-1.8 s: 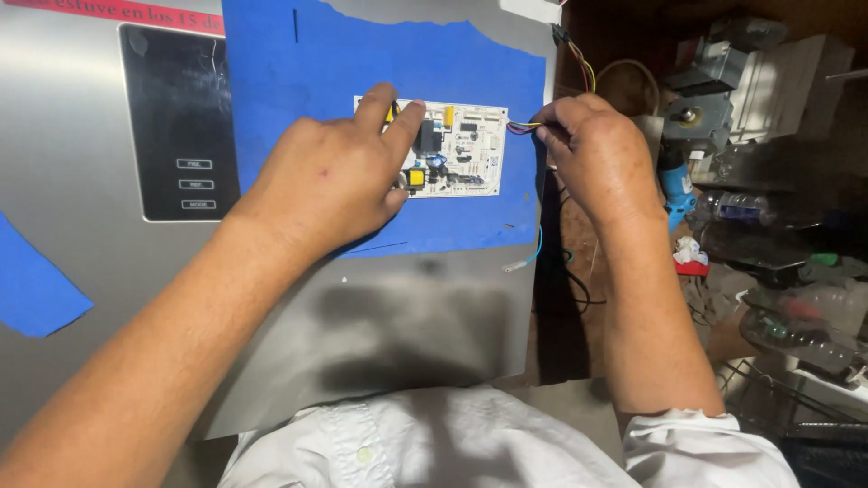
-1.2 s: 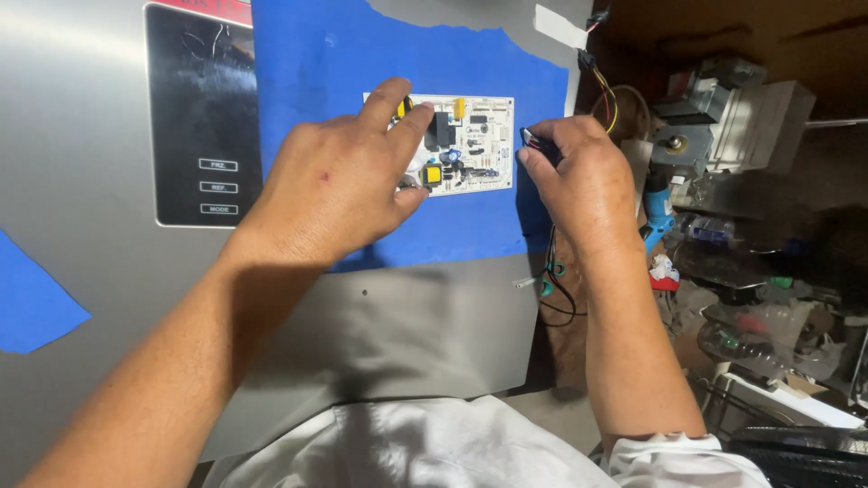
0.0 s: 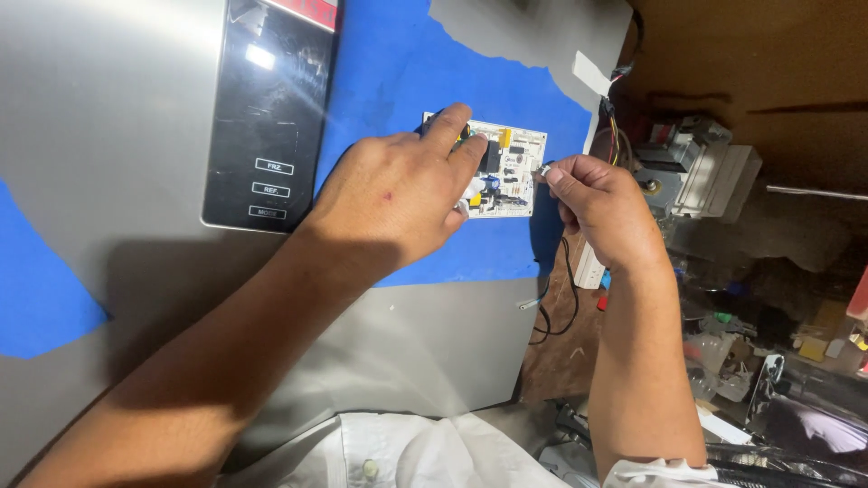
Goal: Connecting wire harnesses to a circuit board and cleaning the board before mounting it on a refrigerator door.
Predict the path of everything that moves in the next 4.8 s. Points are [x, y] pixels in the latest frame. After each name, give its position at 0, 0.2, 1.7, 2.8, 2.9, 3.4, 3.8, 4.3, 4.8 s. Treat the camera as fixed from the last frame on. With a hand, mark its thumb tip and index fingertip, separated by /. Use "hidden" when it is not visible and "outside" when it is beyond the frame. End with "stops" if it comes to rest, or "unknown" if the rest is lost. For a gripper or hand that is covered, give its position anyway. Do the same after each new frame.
multicolored wire harness: [612, 152] [614, 150] [622, 132] [619, 160] [618, 163] [610, 163] [617, 166] stops
crumpled white tissue: [471, 194] [471, 193] [475, 193] [474, 188] [515, 215] [558, 214] [550, 216] [556, 223] [553, 223]
left hand: [452, 212]/[467, 148] [451, 211]/[466, 149] [454, 212]/[470, 149] [469, 204]/[486, 153] [493, 222]/[523, 192] [547, 218]/[550, 212] [568, 223]/[569, 211] [572, 230]/[578, 216] [569, 229]/[577, 216]
right hand: [551, 171]/[549, 191] [553, 174]/[558, 193] [551, 164]/[558, 188] [574, 203]/[567, 199] [573, 206]/[566, 202] [571, 213]/[564, 215] [577, 216]/[568, 213] stops

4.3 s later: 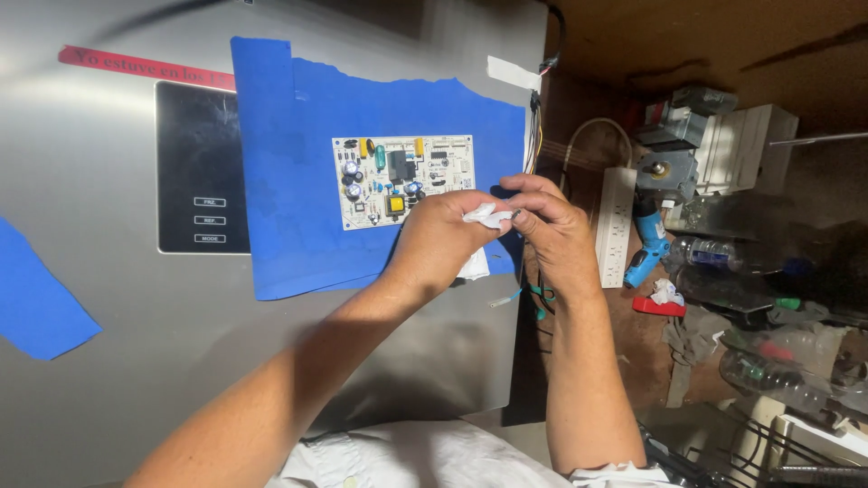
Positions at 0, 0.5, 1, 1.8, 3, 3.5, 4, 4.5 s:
white circuit board: [404, 180] [404, 180] [404, 180] [404, 180] [396, 178] [396, 173] [383, 169] [377, 168]
multicolored wire harness: [537, 153] [536, 156] [537, 154] [544, 169] [540, 146] [533, 142] stops
crumpled white tissue: [486, 218] [484, 219] [484, 217] [472, 232] [359, 157] [374, 165] [368, 163] [363, 166]
left hand: [499, 222]/[509, 208] [498, 222]/[509, 208] [499, 222]/[505, 209] [505, 218]/[498, 217] [351, 165]/[362, 144] [352, 180]/[355, 159] [342, 163]/[343, 161] [338, 160]/[341, 160]
right hand: [506, 209]/[500, 207] [506, 212]/[501, 211] [504, 213]/[500, 214] [513, 214]/[507, 215] [487, 175]/[484, 182] [475, 160]/[471, 176] stops

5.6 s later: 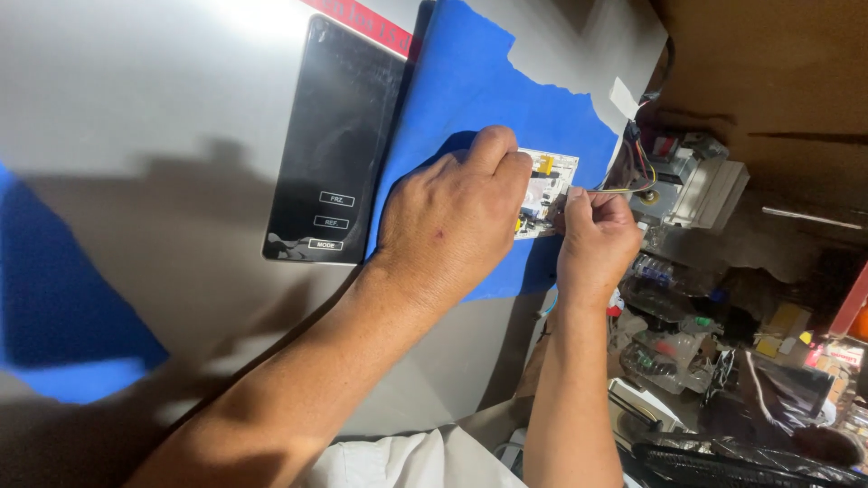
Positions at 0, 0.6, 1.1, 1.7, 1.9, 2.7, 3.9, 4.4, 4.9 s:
crumpled white tissue: [533, 194] [525, 189] [504, 174] [513, 161] [515, 270] [560, 361] [550, 314] [726, 343] [570, 356]
black power cord with blue and brown leads: [612, 282] [612, 282] [612, 282] [612, 282] [612, 282] [612, 282] [618, 289] [809, 348] [689, 304]
left hand: [490, 175]/[502, 189] [487, 181]/[506, 179] [482, 188]/[502, 157] [540, 164]/[519, 140] [523, 267]/[542, 232] [586, 375]/[559, 316] [537, 412]/[508, 380] [613, 385]/[589, 347] [540, 332]/[537, 318]
right hand: [579, 191]/[571, 211] [578, 201]/[566, 207] [582, 264]/[581, 248] [575, 331]/[568, 315] [561, 358]/[554, 342] [543, 345]/[546, 330] [563, 289]/[552, 291] [761, 328]/[734, 307] [568, 331]/[554, 310]

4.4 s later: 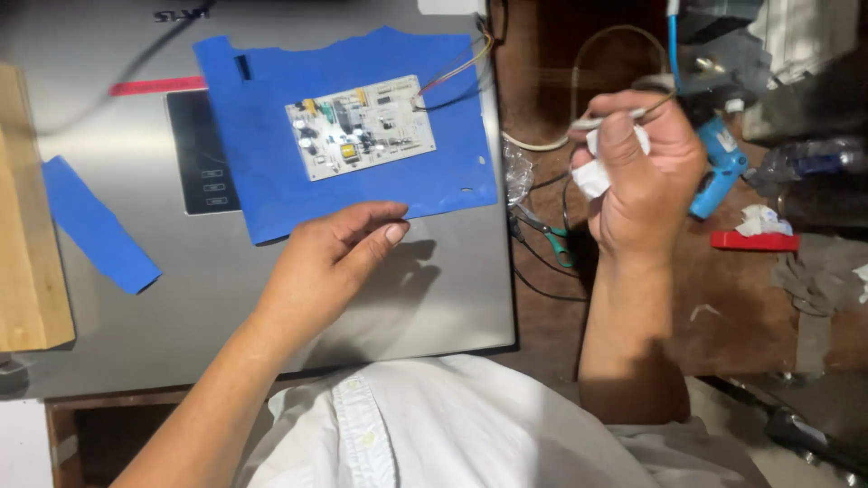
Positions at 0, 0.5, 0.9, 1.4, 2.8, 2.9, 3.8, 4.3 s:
white circuit board: [361, 127] [361, 127] [361, 127] [361, 127] [345, 120] stops
crumpled white tissue: [602, 160] [389, 226] [372, 201] [360, 188] [364, 79] [362, 81] [411, 121] [412, 154]
black power cord with blue and brown leads: [658, 102] [375, 119] [340, 134] [316, 121] [327, 81] [326, 81] [361, 63] [381, 56]
left hand: [396, 232]/[405, 213] [359, 213]/[366, 205] [340, 237]/[350, 233] [320, 203]/[326, 180] [305, 131]/[302, 122] [304, 130]/[301, 121] [307, 133]/[303, 114] [354, 154]/[356, 141]
right hand: [606, 116]/[600, 112] [363, 200]/[365, 191] [350, 205]/[362, 178] [331, 181]/[338, 175] [349, 86]/[358, 76] [348, 87]/[357, 77] [387, 117]/[398, 115] [391, 145]/[395, 145]

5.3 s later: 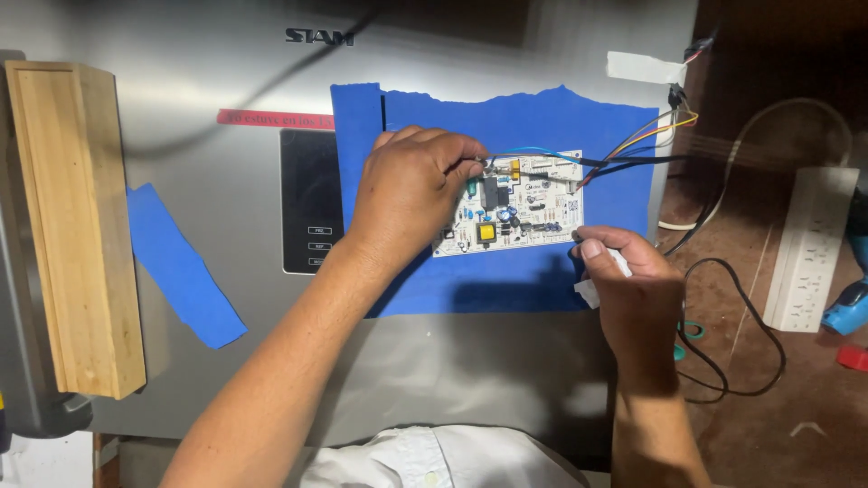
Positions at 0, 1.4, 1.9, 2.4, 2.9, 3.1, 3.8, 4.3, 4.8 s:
crumpled white tissue: [605, 272] [604, 268] [602, 268] [603, 267] [601, 265] stops
black power cord with blue and brown leads: [604, 163] [607, 171] [614, 168] [620, 164] stops
left hand: [480, 165]/[481, 159] [486, 168]/[481, 167] [484, 169]/[478, 172] [472, 162]/[477, 170] [466, 162]/[476, 175] [468, 166]/[476, 173] [472, 180]/[479, 170] stops
right hand: [595, 237]/[584, 230] [593, 235]/[584, 227] [590, 239]/[581, 227] [585, 239]/[576, 227] [587, 238]/[578, 226] [590, 238]/[581, 222] [587, 230]/[582, 213] stops

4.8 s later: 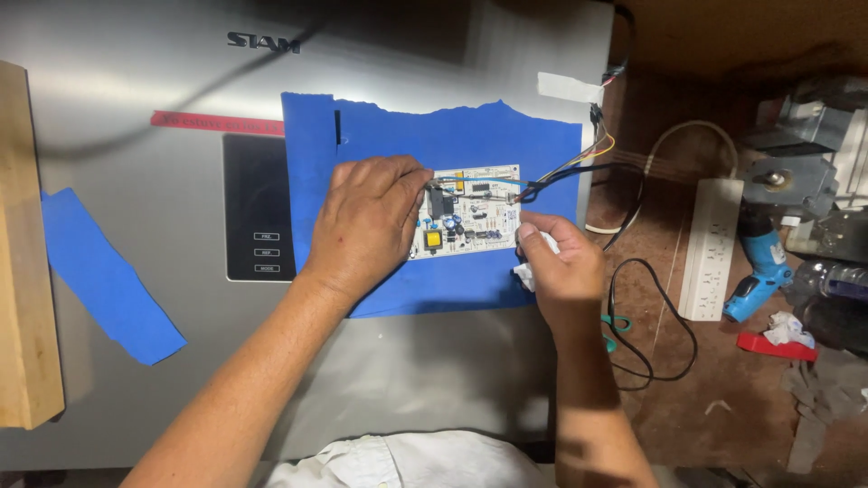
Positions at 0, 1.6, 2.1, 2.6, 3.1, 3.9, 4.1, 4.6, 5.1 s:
crumpled white tissue: [537, 258] [570, 387] [563, 361] stops
black power cord with blue and brown leads: [559, 175] [667, 313] [676, 295] [668, 281] [649, 269] [632, 267] [618, 259] [611, 253] [617, 260]
left hand: [420, 188]/[424, 179] outside outside outside unknown
right hand: [528, 227]/[522, 216] [579, 401]/[584, 372] [599, 347]/[596, 327] [655, 313]/[662, 308] [745, 276]/[744, 276] [738, 260]/[753, 258] [722, 252]/[738, 243] [718, 247]/[735, 236] [715, 265]/[739, 251]

